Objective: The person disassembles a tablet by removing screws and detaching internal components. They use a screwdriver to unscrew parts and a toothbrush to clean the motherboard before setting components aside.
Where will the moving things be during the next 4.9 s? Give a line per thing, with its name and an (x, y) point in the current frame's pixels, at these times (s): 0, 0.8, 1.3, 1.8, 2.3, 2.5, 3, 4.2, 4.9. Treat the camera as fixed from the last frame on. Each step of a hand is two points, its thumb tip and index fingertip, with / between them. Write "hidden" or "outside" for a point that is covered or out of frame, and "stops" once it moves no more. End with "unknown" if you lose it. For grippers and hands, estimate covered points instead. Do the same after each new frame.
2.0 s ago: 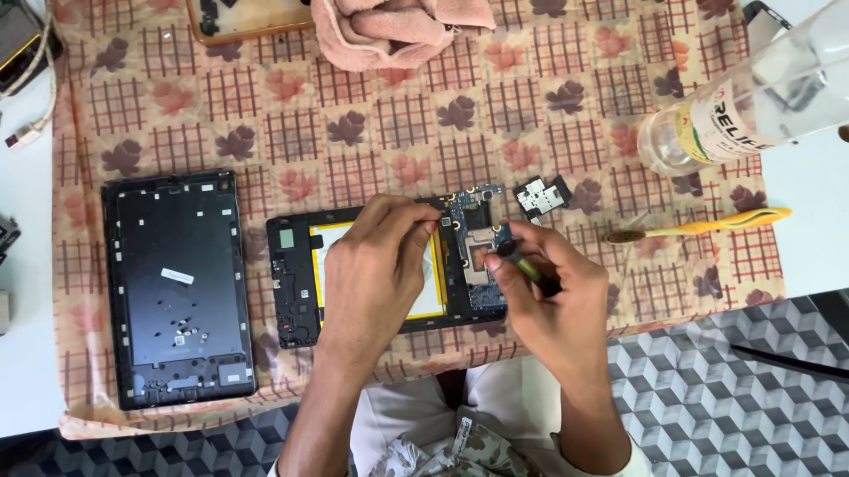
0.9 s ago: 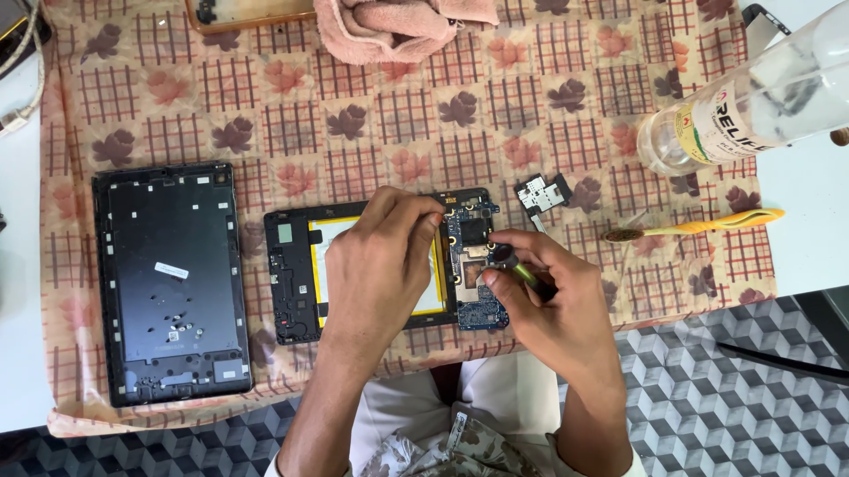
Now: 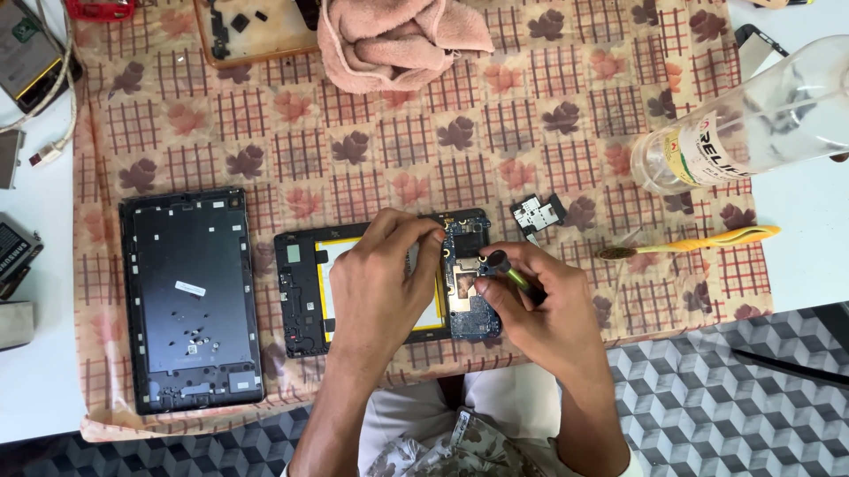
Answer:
green and black screwdriver: (516, 277) (514, 283) (513, 282) (512, 278) (511, 281) (511, 284) (524, 264) (516, 244) (519, 250)
left hand: (434, 233)/(433, 230) (437, 230)/(436, 228) (441, 228)/(436, 228) (434, 237)/(437, 231) (429, 237)/(437, 226) (427, 237)/(437, 229) (443, 241)/(439, 237) (419, 232)/(400, 216) (428, 236)/(397, 215)
right hand: (483, 283)/(487, 251) (480, 286)/(490, 253) (484, 290)/(490, 254) (483, 286)/(492, 253) (478, 290)/(489, 255) (481, 291)/(489, 257) (501, 271)/(500, 235) (487, 264)/(489, 260) (482, 267)/(484, 249)

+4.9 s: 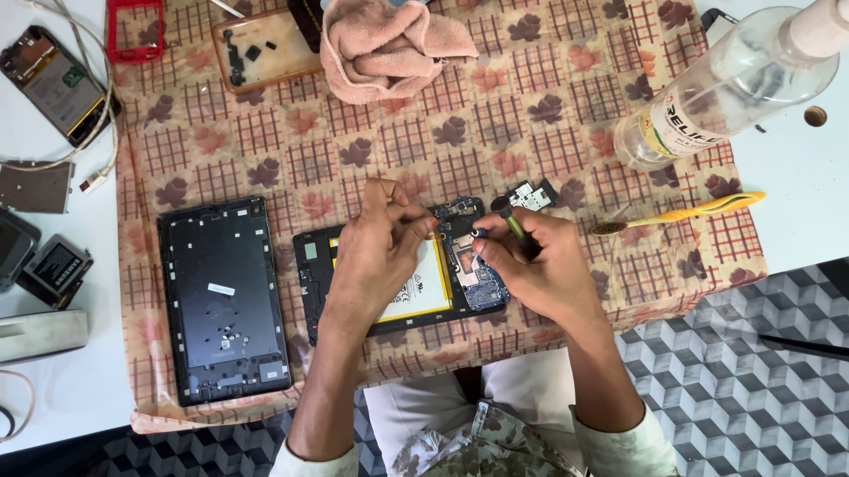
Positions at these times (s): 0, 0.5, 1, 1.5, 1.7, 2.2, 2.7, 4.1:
left hand: (428, 219)/(397, 201) (424, 222)/(409, 198) (427, 228)/(425, 189) (426, 221)/(433, 200) (428, 221)/(435, 206) (427, 221)/(433, 199) (425, 218)/(432, 195) (428, 222)/(436, 200)
right hand: (481, 245)/(482, 228) (481, 244)/(481, 228) (484, 242)/(484, 228) (484, 240)/(520, 265) (483, 239)/(516, 263) (485, 241)/(525, 264) (481, 239)/(523, 265) (481, 244)/(486, 236)

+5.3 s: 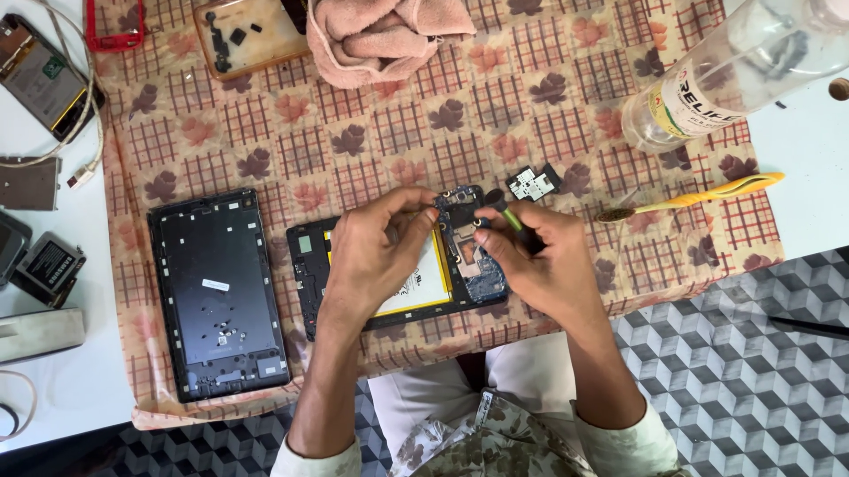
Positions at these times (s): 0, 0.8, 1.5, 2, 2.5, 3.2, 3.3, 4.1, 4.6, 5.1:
blue tablet motherboard: (471, 248) (454, 219) (481, 222) (482, 221) (486, 220) (510, 236) (493, 251) (472, 254) stops
green and black screwdriver: (512, 220) (496, 255) (444, 256) (440, 261) (442, 259) (589, 262) (558, 261) (518, 240) (510, 232) (508, 233)
left hand: (428, 214)/(428, 196) (415, 211)/(417, 197) (415, 208)/(422, 191) (418, 211)/(425, 198) (413, 209)/(419, 200) (407, 230)/(419, 196) (413, 234)/(426, 212) (425, 222)/(423, 208) (422, 214)/(410, 194) (427, 217)/(421, 180)
right hand: (481, 233)/(503, 243) (496, 243)/(484, 213) (449, 249)/(442, 232) (448, 252)/(432, 229) (446, 241)/(438, 227) (536, 247)/(558, 225) (512, 255)/(549, 199) (482, 258)/(486, 233) (467, 249)/(475, 232) (468, 250)/(475, 229)

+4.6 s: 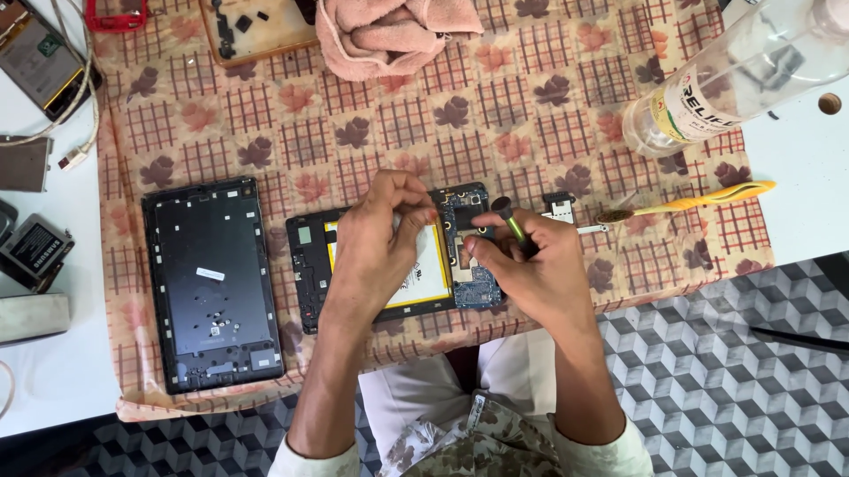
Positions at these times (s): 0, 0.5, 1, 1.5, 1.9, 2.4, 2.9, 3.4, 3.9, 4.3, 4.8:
left hand: (428, 206)/(417, 186) (433, 210)/(428, 173) (434, 208)/(437, 182) (432, 210)/(436, 184) (433, 212)/(437, 189) (435, 210)/(435, 194) (437, 210)/(429, 200) (439, 207)/(440, 194) (442, 209)/(445, 189) (438, 208)/(436, 189) (437, 214)/(437, 198)

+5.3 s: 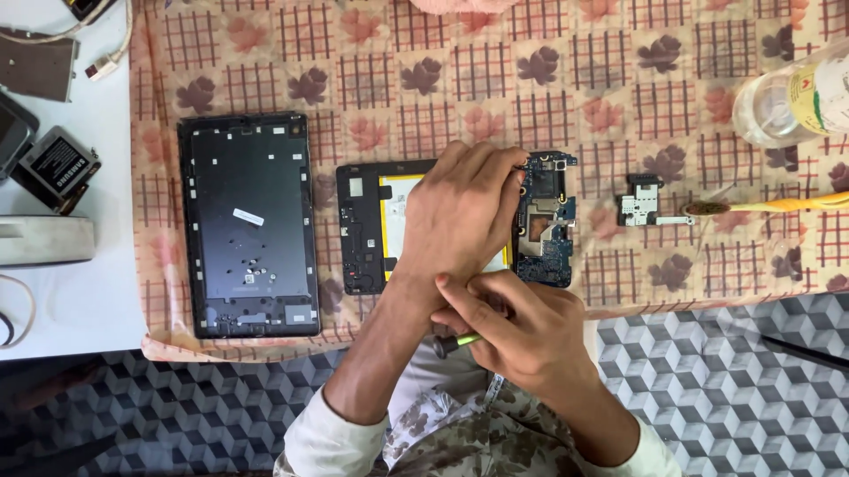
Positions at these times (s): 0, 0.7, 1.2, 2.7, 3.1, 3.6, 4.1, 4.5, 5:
blue tablet motherboard: (545, 220) (546, 223) (551, 228) (574, 211) (551, 219) (544, 230) (536, 228) (536, 226) (537, 220)
green and black screwdriver: (464, 341) (479, 352) (601, 234) (598, 226) (582, 223) (576, 226) (566, 230) (561, 238) (561, 246)
left hand: (517, 175)/(518, 160) (517, 180)/(519, 165) (517, 179)/(520, 171) (494, 184)/(517, 161) (495, 186)/(514, 159) (493, 180)/(507, 142) (506, 185)/(507, 145) stops
right hand: (444, 318)/(444, 283) (442, 320)/(453, 294) (558, 213)/(579, 186) (554, 216)/(579, 183) (559, 221)/(563, 178) (549, 224)/(550, 196) (539, 229)/(544, 199) (531, 229)/(543, 199) (532, 222)/(550, 194)

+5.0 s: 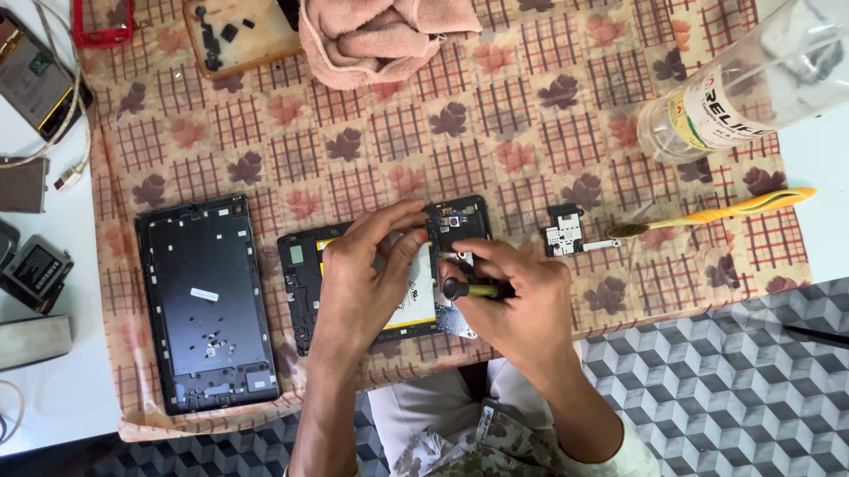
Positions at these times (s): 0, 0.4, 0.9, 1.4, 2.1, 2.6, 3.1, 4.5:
blue tablet motherboard: (452, 268) (455, 266) (455, 270) (450, 275) (450, 275) (451, 275) (446, 278) (452, 286)
green and black screwdriver: (479, 290) (481, 288) (484, 288) (480, 297) (475, 301) (476, 302) (470, 305) (482, 301)
left hand: (420, 236)/(418, 198) (414, 233)/(419, 198) (414, 232)/(418, 195) (408, 235)/(413, 199) (410, 235)/(412, 198) (417, 238)/(415, 201) (414, 239)/(420, 204) (421, 243)/(389, 234)
right hand: (450, 270)/(460, 242) (450, 270)/(460, 242) (451, 271)/(459, 243) (446, 277)/(452, 251) (446, 277)/(454, 250) (446, 274)/(456, 248) (442, 279)/(452, 253) (446, 283)/(452, 265)

